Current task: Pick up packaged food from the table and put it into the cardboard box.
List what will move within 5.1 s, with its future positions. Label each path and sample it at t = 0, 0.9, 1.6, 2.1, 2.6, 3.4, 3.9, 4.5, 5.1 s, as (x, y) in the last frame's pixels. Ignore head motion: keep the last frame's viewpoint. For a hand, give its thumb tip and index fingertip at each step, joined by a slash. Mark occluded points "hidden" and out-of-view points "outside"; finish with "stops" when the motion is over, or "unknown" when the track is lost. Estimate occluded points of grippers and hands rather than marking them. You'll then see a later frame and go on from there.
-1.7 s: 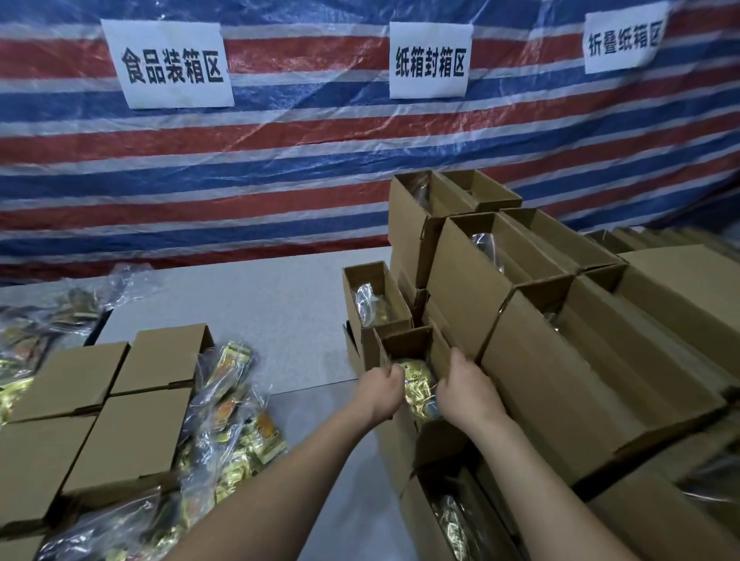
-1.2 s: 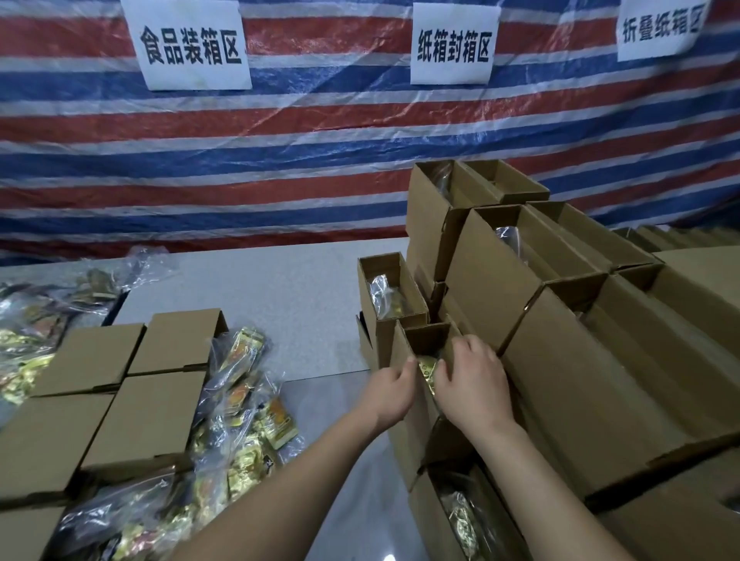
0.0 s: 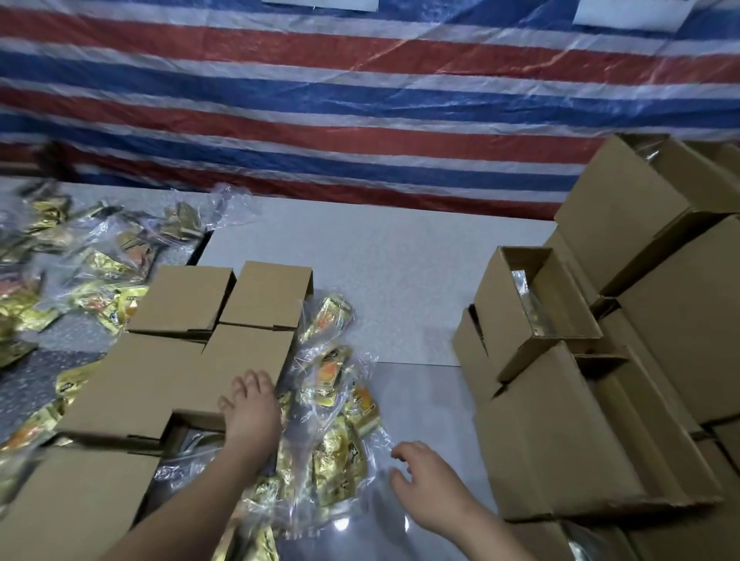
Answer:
cardboard box: (237, 372) (294, 346) (427, 517) outside outside outside outside outside outside
clear bag of gold snack packets: hidden hidden outside outside outside (477, 548) outside outside outside
left hand: (261, 422)/(253, 367) (257, 431)/(287, 380) (361, 464)/(387, 453) outside outside (451, 510)/(412, 462) outside/(461, 499) outside outside
right hand: (390, 463)/(387, 446) (376, 437)/(407, 391) (486, 476)/(483, 454) outside outside (486, 516)/(490, 504) (500, 514)/(441, 482) outside outside

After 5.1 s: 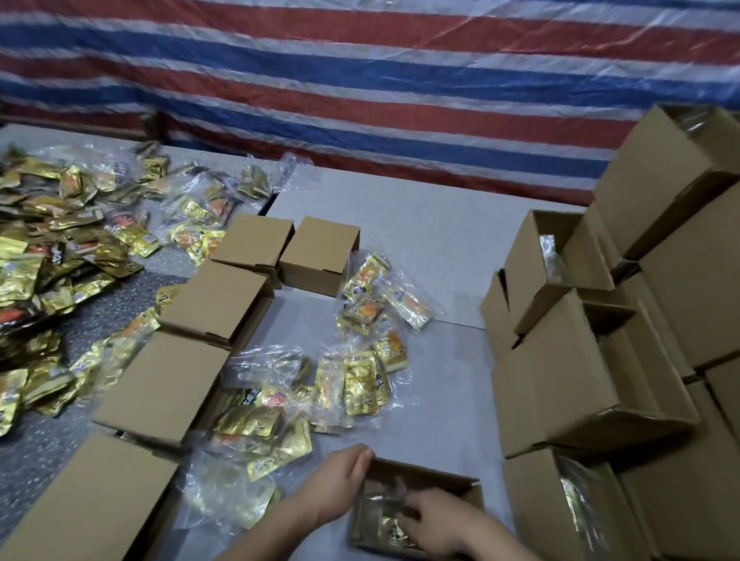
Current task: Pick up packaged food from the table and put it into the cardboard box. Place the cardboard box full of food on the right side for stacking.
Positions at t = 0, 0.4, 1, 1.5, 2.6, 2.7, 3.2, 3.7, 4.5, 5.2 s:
cardboard box: (414, 509) (413, 503) (413, 503) hidden (422, 516) (423, 517) (423, 509) (428, 503) (663, 548) (661, 526)
clear bag of gold snack packets: (391, 520) (400, 505) hidden hidden hidden hidden hidden hidden hidden hidden
clear bag of gold snack packets: (361, 315) (361, 315) (365, 309) (449, 307) (389, 514) (394, 521) (395, 508) (424, 508) (672, 560) (664, 505)
left hand: (370, 448)/(371, 469) (371, 428)/(373, 446) (374, 328)/(367, 305) (443, 328)/(447, 306) (374, 476)/(381, 472) (375, 476)/(382, 472) (373, 466)/(382, 460) (396, 445)/(367, 417) (682, 522)/(650, 500) (635, 515)/(642, 516)
right hand: (397, 515)/(389, 497) (401, 492)/(401, 502) (449, 409)/(437, 417) (458, 288)/(428, 298) (383, 546)/(382, 495) (409, 549)/(398, 500) (394, 503)/(401, 525) (458, 480)/(449, 471) outside (703, 537)/(710, 508)

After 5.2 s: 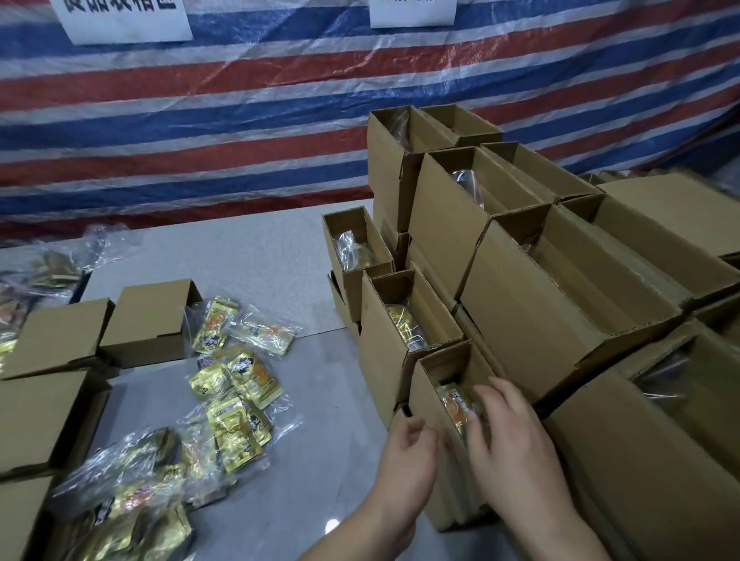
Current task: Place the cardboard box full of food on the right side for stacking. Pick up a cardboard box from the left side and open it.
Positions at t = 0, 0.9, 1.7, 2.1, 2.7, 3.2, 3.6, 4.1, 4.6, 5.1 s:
cardboard box: (457, 428) (449, 398) stops
cardboard box: (150, 322) (150, 322) hidden hidden (308, 509) (301, 503) (300, 502) (308, 496) (308, 496) (304, 510)
clear bag of gold snack packets: (457, 411) hidden hidden hidden (490, 429) stops
clear bag of gold snack packets: (237, 429) (237, 429) (237, 429) (237, 429) (237, 429) (237, 429) (242, 422) (250, 369) (295, 413) (281, 518)
left hand: (432, 430)/(438, 428) (168, 393)/(160, 394) unknown
right hand: (470, 422)/(472, 398) (261, 421)/(262, 411) unknown

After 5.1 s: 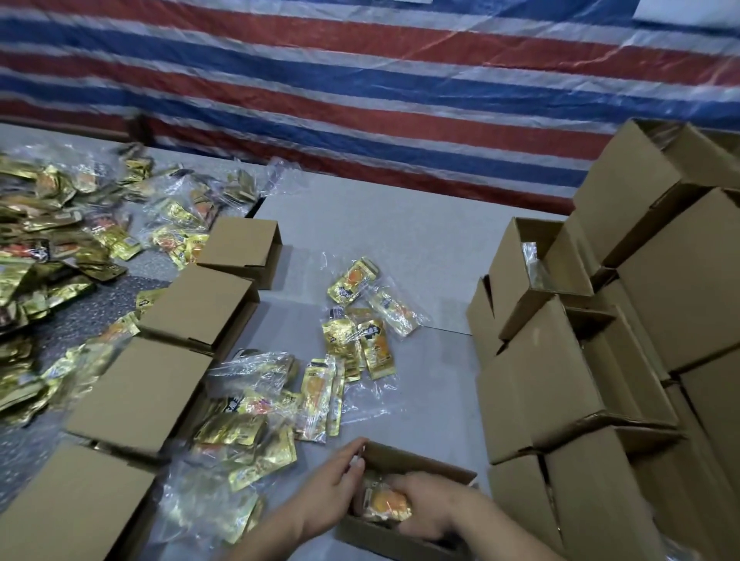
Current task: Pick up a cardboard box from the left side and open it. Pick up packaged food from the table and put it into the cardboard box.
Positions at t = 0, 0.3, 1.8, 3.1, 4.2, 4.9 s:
cardboard box: (405, 503) (408, 495) (414, 460) (414, 500) (434, 452) (465, 350)
clear bag of gold snack packets: (387, 501) (379, 503) (400, 472) hidden hidden hidden
clear bag of gold snack packets: (318, 399) (318, 399) (365, 348) (387, 499) (438, 454) (464, 351)
left hand: (361, 458)/(366, 436) (360, 459)/(365, 435) (384, 360)/(376, 325) (368, 448)/(375, 427) (415, 430)/(375, 403) (448, 359)/(455, 353)
right hand: (393, 525)/(381, 495) (386, 506)/(380, 491) (395, 356)/(403, 338) (401, 514)/(403, 512) (469, 447)/(465, 427) (462, 383)/(462, 367)

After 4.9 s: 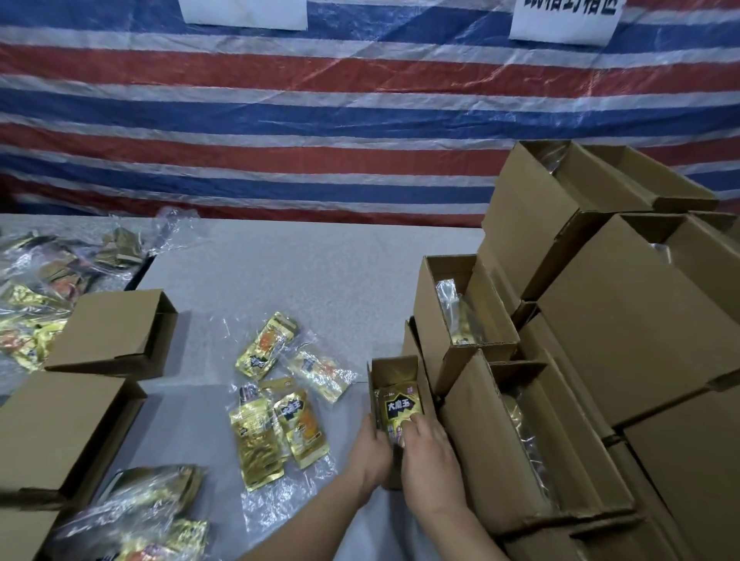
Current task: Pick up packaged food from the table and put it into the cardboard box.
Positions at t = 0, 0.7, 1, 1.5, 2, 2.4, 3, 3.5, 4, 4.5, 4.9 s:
cardboard box: (400, 414) (399, 394) (403, 401) stops
cardboard box: (60, 437) (60, 437) (60, 437) (43, 431) (109, 422) (283, 532) outside outside stops
clear bag of gold snack packets: (399, 413) (397, 396) (400, 404) stops
clear bag of gold snack packets: (281, 434) (281, 434) (281, 434) (281, 434) (281, 434) (281, 434) (281, 434) (280, 440) (273, 444) (323, 440) (363, 473)
left hand: (380, 434)/(389, 421) (329, 404)/(335, 413) (210, 436)/(199, 424) (103, 452)/(44, 426) (27, 429)/(55, 411) (246, 476)/(255, 475) (284, 495)/(281, 491) (280, 448)/(236, 450) (263, 444)/(268, 429) (304, 412)/(350, 415) (320, 446)/(320, 400)
right hand: (401, 461)/(398, 439) (400, 433)/(394, 419) (333, 431)/(326, 424) (318, 447)/(314, 448) (253, 402)/(254, 383) (308, 475)/(306, 464) outside outside/(363, 551) (326, 436)/(346, 423) (332, 397)/(322, 390) (340, 463)/(346, 414)

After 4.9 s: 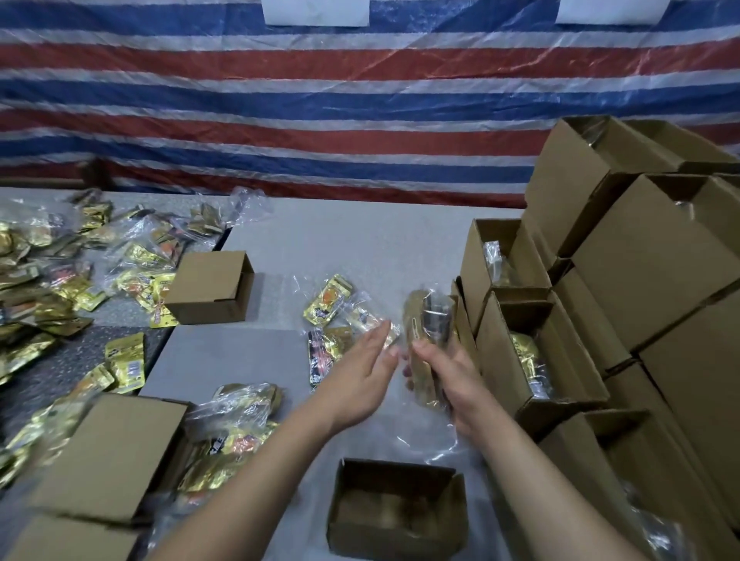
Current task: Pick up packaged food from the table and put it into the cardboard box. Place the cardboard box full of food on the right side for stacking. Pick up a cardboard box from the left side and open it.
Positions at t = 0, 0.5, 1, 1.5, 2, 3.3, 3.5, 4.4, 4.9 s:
cardboard box: (397, 509) (397, 507) (403, 518) (407, 523) (396, 508) (401, 481) (402, 476) (405, 509) (417, 510)
clear bag of gold snack packets: (429, 349) (374, 501) (366, 521) (369, 521) (379, 498) (379, 498) (379, 498) hidden hidden
clear bag of gold snack packets: (328, 353) (328, 353) (328, 353) (328, 353) (328, 353) (360, 334) (393, 315) (373, 507) (389, 512)
left hand: (393, 344)/(388, 320) (334, 476)/(348, 473) (349, 475)/(355, 459) (356, 475)/(361, 461) (346, 473)/(354, 464) (366, 354)/(351, 338) (400, 344)/(397, 303) (351, 474)/(360, 476) (361, 472)/(365, 471)
right hand: (411, 345)/(410, 325) (389, 537)/(379, 502) (367, 552)/(369, 504) (387, 528)/(382, 506) (376, 460)/(384, 448) (370, 349)/(391, 342) (372, 305)/(382, 301) (383, 531)/(376, 495) (388, 522)/(416, 540)

